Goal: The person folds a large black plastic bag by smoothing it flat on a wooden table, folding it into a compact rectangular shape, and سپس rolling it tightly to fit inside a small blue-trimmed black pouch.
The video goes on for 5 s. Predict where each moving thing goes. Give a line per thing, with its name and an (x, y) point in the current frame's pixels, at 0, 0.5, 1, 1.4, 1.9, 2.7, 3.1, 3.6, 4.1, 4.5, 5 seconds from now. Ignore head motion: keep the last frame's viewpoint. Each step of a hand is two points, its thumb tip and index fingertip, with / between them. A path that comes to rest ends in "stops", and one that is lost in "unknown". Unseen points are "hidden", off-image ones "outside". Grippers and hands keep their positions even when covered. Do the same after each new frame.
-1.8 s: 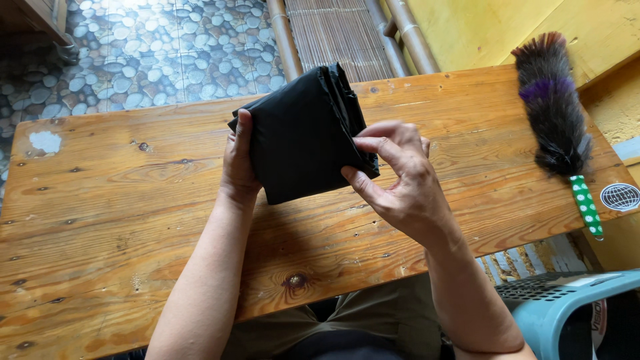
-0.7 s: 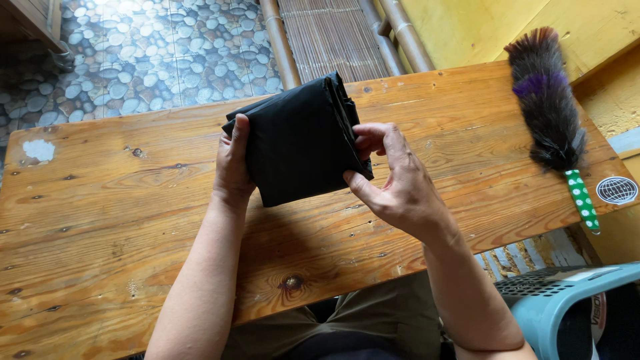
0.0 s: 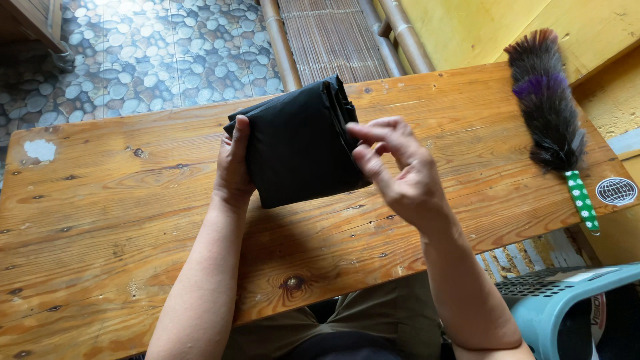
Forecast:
folded black plastic bag: (299, 142) (305, 153) (306, 158) (304, 154) (302, 153) (305, 147) (315, 149) (320, 157) (326, 160) (326, 174) (341, 155)
left hand: (244, 110)/(257, 126) (244, 114)/(265, 124) (248, 117)/(271, 123) (244, 115)/(266, 121) (250, 116)/(265, 127) (253, 120)/(270, 124) (274, 117)/(273, 125) (294, 122)/(288, 129) (309, 127)/(306, 130) (332, 152)/(315, 148) (304, 215)/(281, 193)
right hand: (359, 150)/(351, 126) (359, 132)/(357, 118) (349, 139)/(361, 112) (358, 125)/(374, 117) (347, 162)/(347, 144) (342, 165)/(351, 128) (355, 156)/(353, 137) (361, 144)/(352, 138) (334, 159)/(356, 84) (348, 185)/(344, 135) (378, 170)/(377, 139)

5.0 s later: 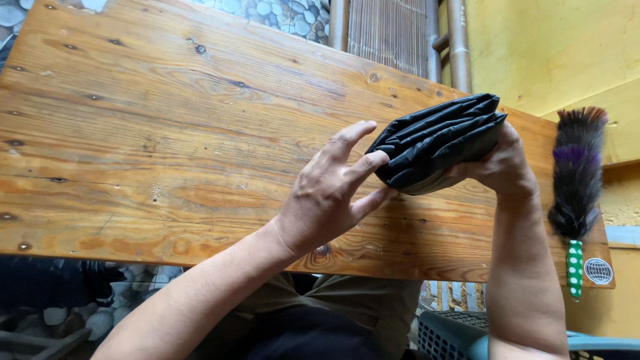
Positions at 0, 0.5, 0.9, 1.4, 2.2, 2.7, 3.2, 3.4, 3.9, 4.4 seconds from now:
folded black plastic bag: (435, 145) (431, 148) (422, 146) (417, 146) (412, 150) (411, 152) (407, 159) (404, 159) (381, 154) (374, 156)
left hand: (392, 188)/(385, 158) (389, 188)/(373, 174) (380, 179)/(362, 176) (386, 187)/(381, 140) (402, 194)/(362, 117) (417, 176)/(372, 110) (396, 147)/(378, 146) (389, 142)/(373, 143) (369, 125)/(343, 126) (388, 177)/(360, 121)
right hand: (445, 174)/(456, 143) (442, 175)/(458, 126) (433, 170)/(446, 114) (433, 170)/(442, 116) (413, 171)/(430, 126) (412, 173)/(424, 130) (411, 129)/(411, 116) (402, 123)/(412, 114) (371, 101)/(378, 107) (359, 100)/(366, 110)

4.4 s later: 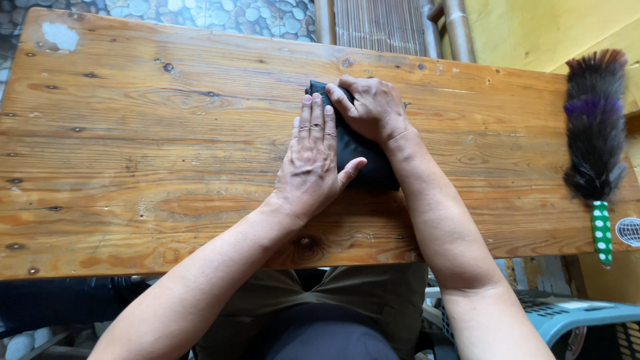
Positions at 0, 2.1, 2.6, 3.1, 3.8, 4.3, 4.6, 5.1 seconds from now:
folded black plastic bag: (352, 142) hidden hidden (348, 126) (336, 145) (328, 150) stops
blue-trimmed black pouch: hidden outside outside outside (99, 211) (86, 185) (87, 191) (116, 204)
left hand: (367, 162)/(330, 109) outside outside outside (71, 196)/outside (200, 176)/(169, 167) (190, 168)/(181, 170) (193, 162)/(187, 168)

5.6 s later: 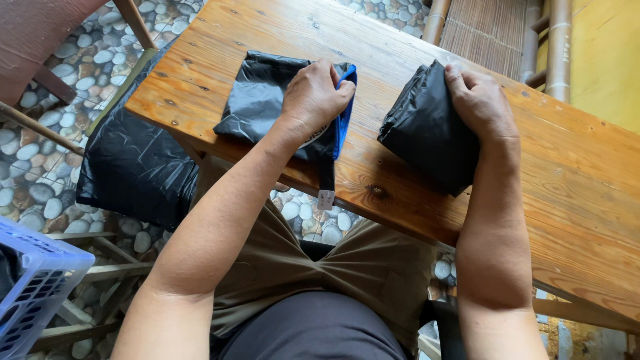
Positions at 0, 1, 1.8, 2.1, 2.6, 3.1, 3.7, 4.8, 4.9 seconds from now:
folded black plastic bag: (430, 128) (445, 99) (430, 125) (432, 133) (439, 145) (461, 132) (438, 132) (415, 135) (414, 136)
blue-trimmed black pouch: (278, 102) (322, 79) (318, 100) (312, 101) (318, 100) (346, 63) (364, 17) (322, 42) (323, 43)
left hand: (347, 83)/(336, 87) (404, 65)/(389, 72) (382, 99)/(375, 82) (384, 96)/(377, 78) (381, 86)/(382, 69) (428, 60)/(408, 64) (436, 50)/(439, 32) (397, 61)/(400, 67) (392, 63)/(397, 67)
right hand: (449, 65)/(443, 89) (486, 36)/(486, 62) (424, 107)/(452, 63) (420, 114)/(437, 84) (428, 125)/(439, 92) (465, 112)/(478, 79) (440, 115)/(453, 87) (404, 114)/(406, 79) (403, 113)/(404, 79)

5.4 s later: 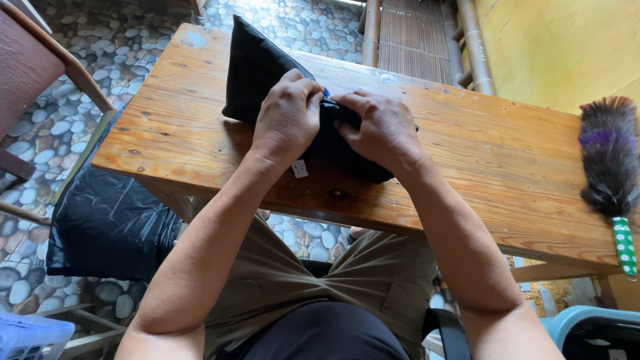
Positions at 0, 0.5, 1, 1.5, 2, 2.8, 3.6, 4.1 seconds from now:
folded black plastic bag: (350, 143) (355, 145) (361, 149) (379, 131) (374, 143) (366, 151) (393, 137) (383, 144)
blue-trimmed black pouch: (260, 78) (267, 73) (277, 70) (318, 48) (347, 54) (351, 55) (309, 106) (285, 114)
left hand: (319, 91)/(323, 93) (322, 90)/(321, 93) (327, 96)/(331, 93) (312, 87)/(248, 68) (353, 121)/(339, 101) (352, 138)/(337, 109) (347, 131)/(349, 91) (352, 136)/(348, 104)
right hand: (337, 125)/(332, 100) (339, 120)/(333, 95) (340, 118)/(342, 62) (377, 94)/(387, 70) (392, 107)/(414, 72) (372, 145)/(383, 128) (393, 143)/(397, 111) (381, 155)/(385, 116)

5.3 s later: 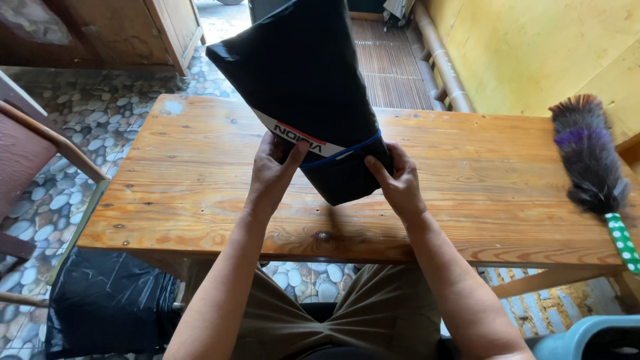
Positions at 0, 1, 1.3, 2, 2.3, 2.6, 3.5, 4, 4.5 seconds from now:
folded black plastic bag: (345, 175) (332, 169) (339, 168) (381, 157) (377, 135) (368, 146) (343, 160) (341, 153) (342, 147)
blue-trimmed black pouch: (300, 80) (271, 91) (277, 94) (326, 148) (358, 171) (355, 187) (347, 192) (345, 191) (341, 190)
left hand: (306, 144)/(296, 128) (293, 141)/(287, 149) (302, 150)/(297, 146) (353, 176)/(337, 111) (366, 161)/(353, 125) (355, 163)/(342, 143) (335, 173)/(333, 155) (334, 161)/(330, 159) (334, 158)/(326, 158)
right hand: (366, 159)/(371, 150) (340, 180)/(355, 169) (337, 169)/(349, 156) (375, 165)/(372, 145) (382, 154)/(384, 114) (373, 154)/(367, 130) (346, 161)/(345, 157) (350, 158)/(350, 151) (357, 181)/(354, 155)

